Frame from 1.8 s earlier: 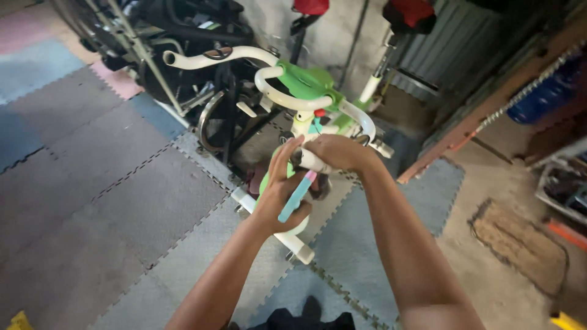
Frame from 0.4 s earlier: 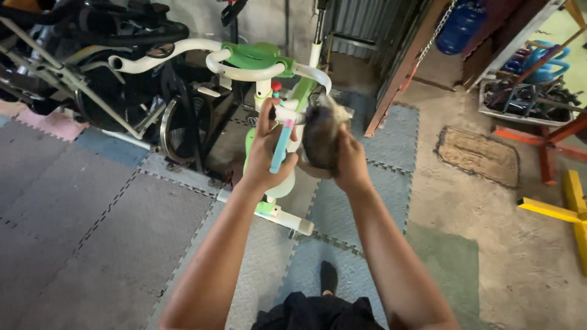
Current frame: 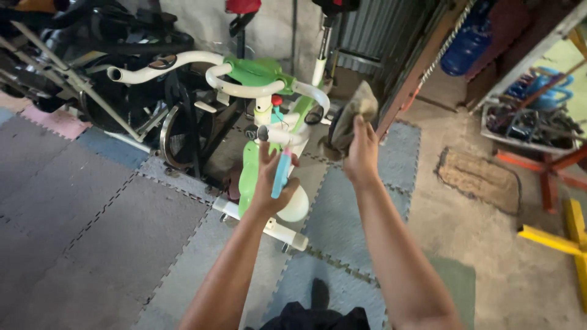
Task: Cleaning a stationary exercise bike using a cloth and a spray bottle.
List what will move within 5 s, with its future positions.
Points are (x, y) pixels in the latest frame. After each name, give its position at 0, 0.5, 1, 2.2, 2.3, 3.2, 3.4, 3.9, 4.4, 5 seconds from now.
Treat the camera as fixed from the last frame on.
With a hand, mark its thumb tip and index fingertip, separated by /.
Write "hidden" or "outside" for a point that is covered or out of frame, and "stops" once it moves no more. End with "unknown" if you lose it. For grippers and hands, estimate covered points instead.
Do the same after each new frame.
spray bottle with blue and pink nozzle: (284, 183) (313, 158) (316, 160) (318, 165) (318, 164) (329, 147) (328, 142) (327, 145) (332, 148) (323, 146)
dirty beige and grey cloth: (349, 121) (312, 98) (318, 100) (329, 108) (327, 108) (312, 100) (308, 99) (326, 102) (323, 103) (308, 97)
left hand: (293, 181)/(294, 166) (321, 154)/(321, 135) (322, 156)/(322, 141) (323, 158)/(322, 142) (324, 159)/(323, 142) (326, 140)/(318, 125) (326, 134)/(321, 120) (321, 136)/(314, 126) (327, 138)/(313, 127) (319, 137)/(306, 124)
right hand: (358, 120)/(349, 121) (308, 101)/(307, 99) (318, 92)/(319, 96) (330, 113)/(331, 99) (326, 107)/(326, 97) (309, 105)/(311, 107) (306, 100)/(308, 100) (326, 105)/(322, 95) (321, 102)/(317, 104) (307, 102)/(306, 99)

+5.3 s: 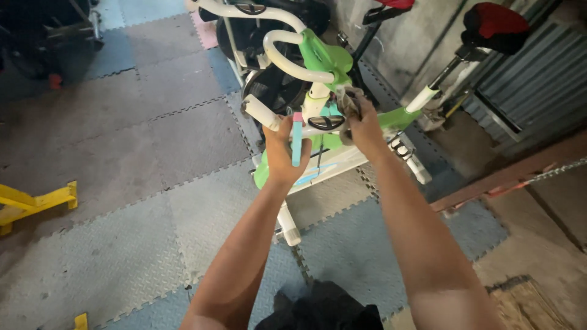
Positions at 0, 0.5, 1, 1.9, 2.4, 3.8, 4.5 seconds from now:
spray bottle with blue and pink nozzle: (296, 150) (296, 149) (300, 147) (310, 154) (354, 190) (421, 125) (376, 116)
dirty beige and grey cloth: (349, 108) (343, 97) (337, 101) (345, 107) (356, 156) (388, 24) (338, 68)
left hand: (304, 141)/(293, 117) (305, 140)/(298, 121) (306, 138)/(305, 120) (314, 143)/(303, 122) (357, 182)/(346, 161) (426, 114)/(411, 100) (381, 106)/(353, 100)
right hand: (348, 110)/(354, 94) (345, 112)/(364, 86) (330, 101)/(349, 86) (351, 86)/(335, 99) (362, 134)/(342, 145) (386, 35)/(386, 20) (352, 79)/(341, 67)

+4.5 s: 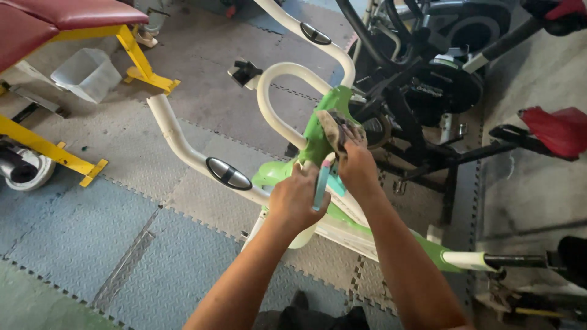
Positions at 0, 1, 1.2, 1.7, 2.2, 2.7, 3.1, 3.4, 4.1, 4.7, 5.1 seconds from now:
spray bottle with blue and pink nozzle: (316, 200) (314, 192) (314, 193) (311, 204) (307, 202) (309, 201) (320, 202) (305, 217) (298, 218) stops
dirty beige and grey cloth: (338, 131) (329, 143) (345, 140) (319, 109) (327, 94) (340, 118) (339, 196) (329, 193) (339, 166) (321, 173) (328, 166)
left hand: (325, 195)/(312, 168) (321, 192)/(312, 176) (323, 190)/(311, 170) (322, 200)/(312, 178) (310, 203)/(301, 183) (317, 197)/(310, 177) (314, 188)/(311, 174) (302, 208)/(305, 181) (296, 201)/(294, 174) (301, 209)/(296, 176) (300, 210)/(294, 174)
right hand: (343, 151)/(341, 132) (336, 153)/(335, 135) (342, 152)/(344, 144) (316, 123)/(314, 108) (334, 101)/(332, 93) (342, 140)/(338, 123) (340, 189)/(339, 183) (329, 186)/(324, 182) (346, 172)/(347, 161) (312, 198)/(306, 182) (306, 182)/(306, 174)

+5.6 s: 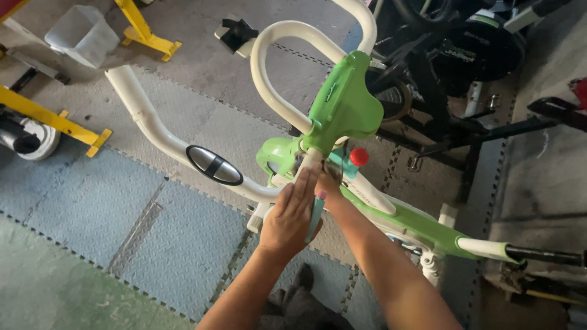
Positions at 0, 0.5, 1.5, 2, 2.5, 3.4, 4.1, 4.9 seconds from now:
spray bottle with blue and pink nozzle: (315, 218) (316, 219) (317, 226) (272, 231) (222, 243) (239, 207) (261, 175) (229, 167)
dirty beige and grey cloth: (331, 171) (369, 137) (339, 161) (298, 144) (248, 210) (291, 196) (317, 154) (278, 145)
left hand: (319, 212)/(315, 174) (319, 203)/(310, 175) (317, 211)/(314, 178) (281, 228)/(274, 202) (237, 233)/(238, 221) (244, 209)/(255, 189) (261, 180)/(272, 165) (250, 162)/(258, 147)
right hand: (304, 179)/(307, 169) (354, 152)/(357, 145) (314, 171)/(309, 153) (304, 169)/(297, 153) (256, 213)/(254, 202) (303, 197)/(305, 192) (307, 168)/(311, 158) (276, 152)/(277, 151)

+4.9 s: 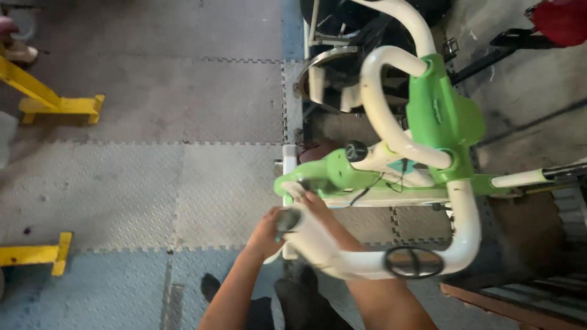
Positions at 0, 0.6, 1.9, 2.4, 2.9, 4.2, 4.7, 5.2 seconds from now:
spray bottle with blue and pink nozzle: (273, 249) (230, 232) (264, 168) (270, 161) (274, 160) (277, 165) (272, 166) (246, 179)
dirty beige and grey cloth: (297, 190) (252, 214) (334, 157) (332, 166) (366, 155) (346, 169) (312, 185) (266, 187)
left hand: (294, 233)/(293, 211) (237, 236)/(239, 223) (268, 174)/(281, 155) (274, 166)/(289, 152) (277, 164)/(293, 154) (278, 169)/(294, 158) (270, 171)/(289, 162) (246, 188)/(262, 179)
right hand: (300, 199)/(299, 197) (262, 220)/(257, 209) (325, 171)/(336, 164) (314, 182)/(322, 166) (346, 165)/(355, 151) (329, 171)/(339, 172) (297, 188)/(299, 185) (279, 196)/(279, 187)

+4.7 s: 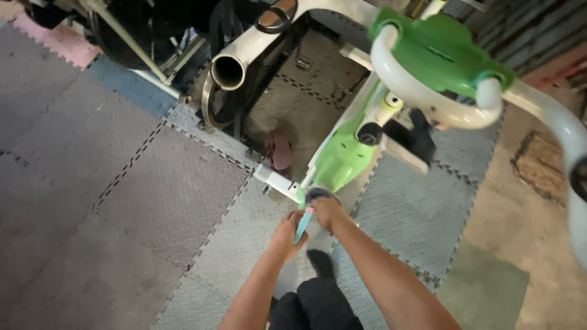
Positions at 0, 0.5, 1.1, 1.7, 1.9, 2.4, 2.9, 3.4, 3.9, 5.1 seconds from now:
spray bottle with blue and pink nozzle: (300, 232) (294, 263) (296, 284) (295, 254) (294, 240) (290, 230) (292, 229) (303, 234) (318, 224) (317, 221)
dirty beige and grey cloth: (320, 196) (318, 249) (322, 263) (340, 175) (340, 166) (307, 218) (340, 192) (329, 215) (345, 189) (345, 180)
left hand: (304, 236)/(304, 213) (304, 268)/(303, 246) (306, 286)/(306, 263) (302, 254)/(302, 236) (298, 239)/(300, 224) (296, 229)/(294, 207) (296, 230)/(295, 204) (307, 234)/(297, 205) (323, 227)/(301, 200) (321, 223)/(299, 200)
right hand: (316, 212)/(313, 208) (336, 243)/(324, 236) (332, 261)/(328, 255) (343, 187)/(343, 185) (321, 183)/(323, 167) (299, 234)/(296, 223) (337, 207)/(333, 202) (336, 222)/(333, 217) (333, 199)/(338, 193) (341, 192)/(340, 192)

